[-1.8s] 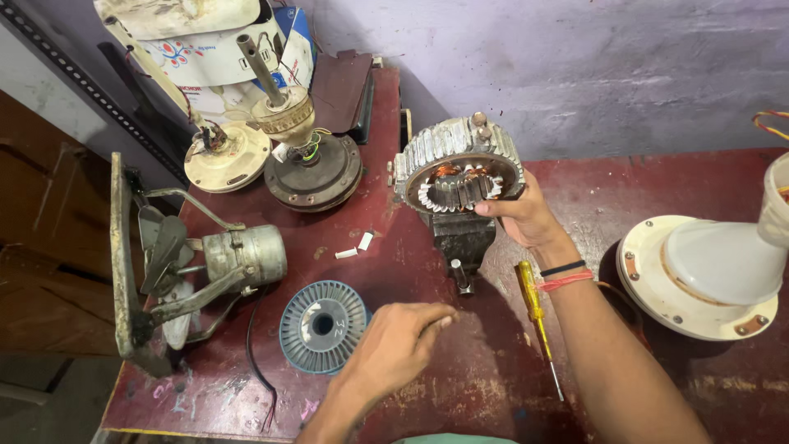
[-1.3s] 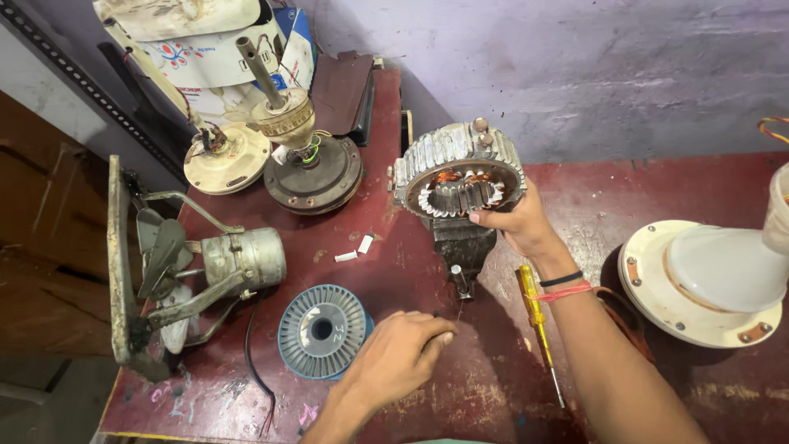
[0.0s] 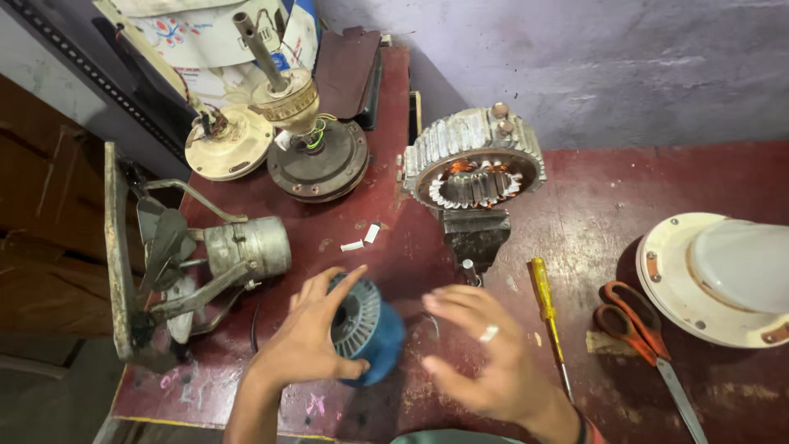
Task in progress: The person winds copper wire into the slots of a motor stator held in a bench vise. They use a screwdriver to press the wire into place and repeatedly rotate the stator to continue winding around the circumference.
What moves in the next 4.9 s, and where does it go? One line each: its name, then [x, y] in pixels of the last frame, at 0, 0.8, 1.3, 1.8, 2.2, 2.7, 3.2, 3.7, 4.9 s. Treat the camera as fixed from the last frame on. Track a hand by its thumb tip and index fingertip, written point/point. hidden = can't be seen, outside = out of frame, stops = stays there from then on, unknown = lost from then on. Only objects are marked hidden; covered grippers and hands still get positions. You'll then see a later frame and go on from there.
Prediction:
blue spool of copper wire: [361, 328] [348, 277] [283, 318] [297, 325] [316, 361] [263, 360] stops
left hand: [361, 375]/[363, 266] [334, 301]/[291, 230] [284, 340]/[225, 270] [317, 333]/[248, 274] [352, 402]/[295, 304] [381, 270]/[384, 243] [483, 254]/[505, 222] [484, 258]/[501, 220] [473, 250]/[484, 218]
right hand: [432, 359]/[436, 306] [506, 329]/[496, 331] [618, 349]/[620, 355] [613, 373]/[607, 370] [604, 382]/[598, 382] [565, 317]/[564, 290] [507, 235]/[517, 224] [514, 272]/[518, 260] [496, 201]/[501, 190]

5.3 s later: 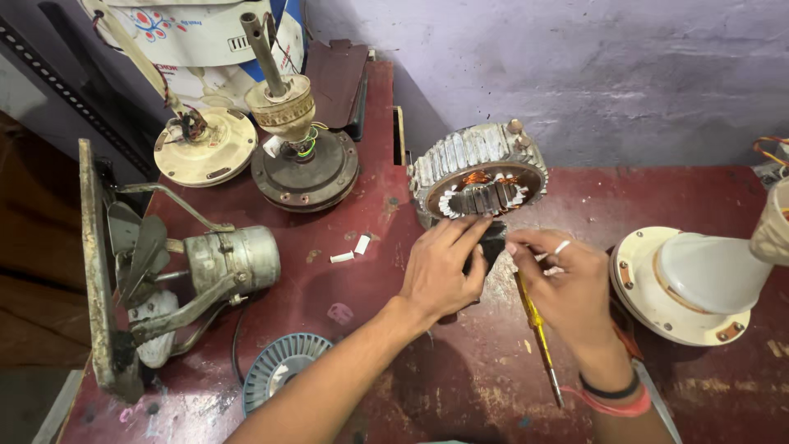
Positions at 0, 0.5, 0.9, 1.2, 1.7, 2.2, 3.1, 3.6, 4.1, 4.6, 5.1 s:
left hand: [477, 249]/[487, 219] [375, 184]/[386, 181] [408, 139]/[445, 161] [422, 152]/[449, 155] [422, 158]/[448, 162] [424, 161]/[446, 161] [427, 163]/[445, 160] [421, 159]/[444, 160] [419, 162]/[441, 165] [417, 171]/[439, 162] [464, 234]/[453, 179]
right hand: [512, 245]/[515, 231] [493, 218]/[488, 206] [489, 217]/[485, 199] [487, 222]/[482, 198] [498, 237]/[507, 220] [494, 223]/[497, 226] [497, 205]/[501, 214] [509, 221]/[511, 225] [497, 218]/[534, 156] [497, 222]/[499, 177] [502, 225]/[505, 162]

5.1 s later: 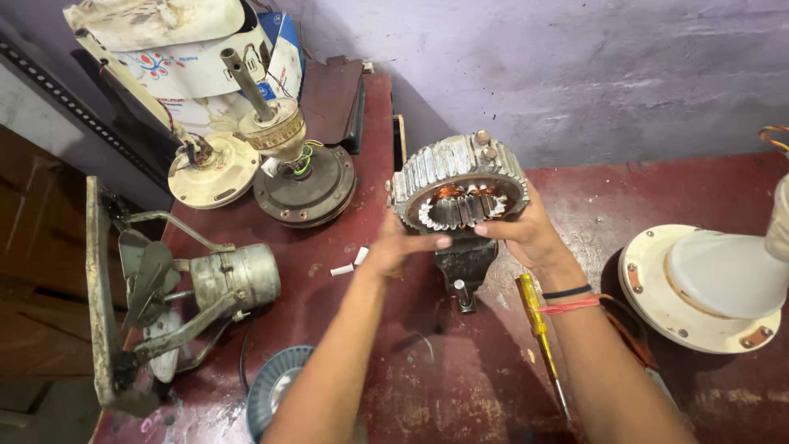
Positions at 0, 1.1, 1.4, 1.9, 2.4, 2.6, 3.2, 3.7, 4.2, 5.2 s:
left hand: [447, 241]/[436, 187] [464, 235]/[455, 197] [464, 236]/[455, 199] [464, 237]/[455, 200] [465, 236]/[454, 196] [465, 237]/[453, 197] [464, 236]/[452, 196] [462, 234]/[455, 199] [464, 234]/[452, 193] [465, 274]/[489, 238]
right hand: [480, 232]/[482, 168] [480, 228]/[492, 181] [480, 226]/[479, 183] [475, 232]/[499, 178] [492, 233]/[497, 236] [497, 245]/[504, 255] [492, 231]/[513, 149] [477, 226]/[487, 161] [474, 236]/[487, 173] [498, 251]/[504, 250]

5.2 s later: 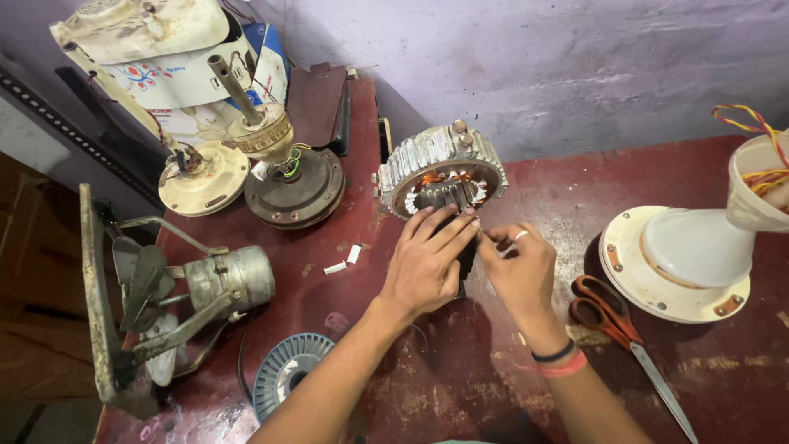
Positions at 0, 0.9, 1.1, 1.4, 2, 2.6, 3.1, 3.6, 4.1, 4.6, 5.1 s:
left hand: [454, 259]/[474, 222] [455, 263]/[475, 227] [458, 259]/[461, 233] [434, 259]/[439, 236] [443, 257]/[450, 221] [376, 225]/[378, 209] [381, 146]/[419, 160] [395, 158]/[425, 158] [394, 158]/[422, 161] [401, 161]/[425, 157] [400, 155]/[430, 153]
right hand: [484, 236]/[490, 234] [471, 292]/[482, 299] [474, 265]/[481, 268] [476, 224]/[483, 224] [471, 224]/[475, 211] [459, 229]/[457, 210] [456, 223]/[446, 195] [454, 221]/[447, 187] [463, 228]/[471, 212] [470, 223]/[475, 218] [477, 221]/[481, 211]

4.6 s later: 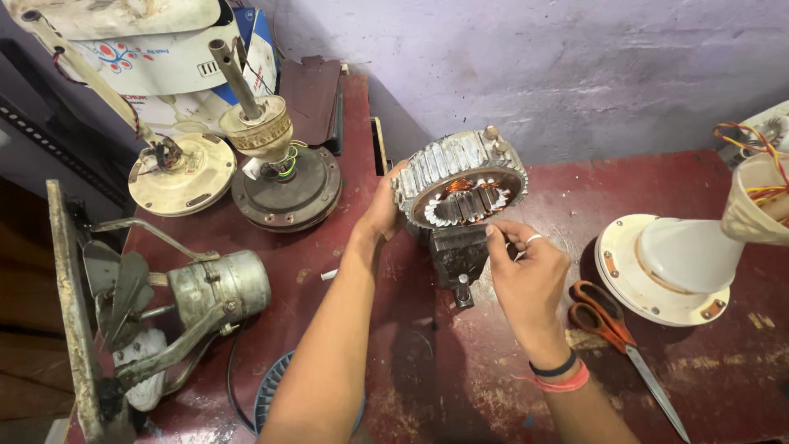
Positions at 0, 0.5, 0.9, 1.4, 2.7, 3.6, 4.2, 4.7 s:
right hand: [493, 228]/[497, 222] [498, 226]/[502, 215] [499, 237]/[503, 228] [500, 246]/[502, 239] [479, 216]/[482, 217] [483, 212]/[485, 212] [487, 221]/[489, 217] [492, 218]/[496, 227]

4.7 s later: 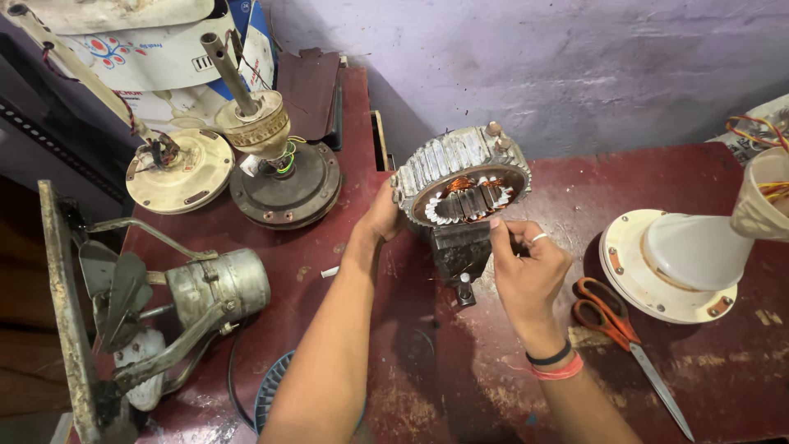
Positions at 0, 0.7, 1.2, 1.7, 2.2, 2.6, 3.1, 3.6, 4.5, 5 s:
left hand: [412, 170]/[434, 168] [411, 174]/[429, 169] [413, 175]/[430, 171] [418, 170]/[435, 168] [372, 196]/[375, 187] [469, 253]/[457, 243] [481, 255]/[477, 230] [471, 275]/[471, 235] [479, 277]/[476, 243] [479, 276]/[477, 242]
right hand: [497, 219]/[501, 228] [495, 222]/[499, 232] [495, 225]/[496, 234] [490, 232]/[495, 238] [489, 222]/[503, 143] [486, 226]/[486, 162] [479, 224]/[480, 163] [478, 225]/[476, 182] [487, 227]/[484, 191] [485, 215]/[485, 196]

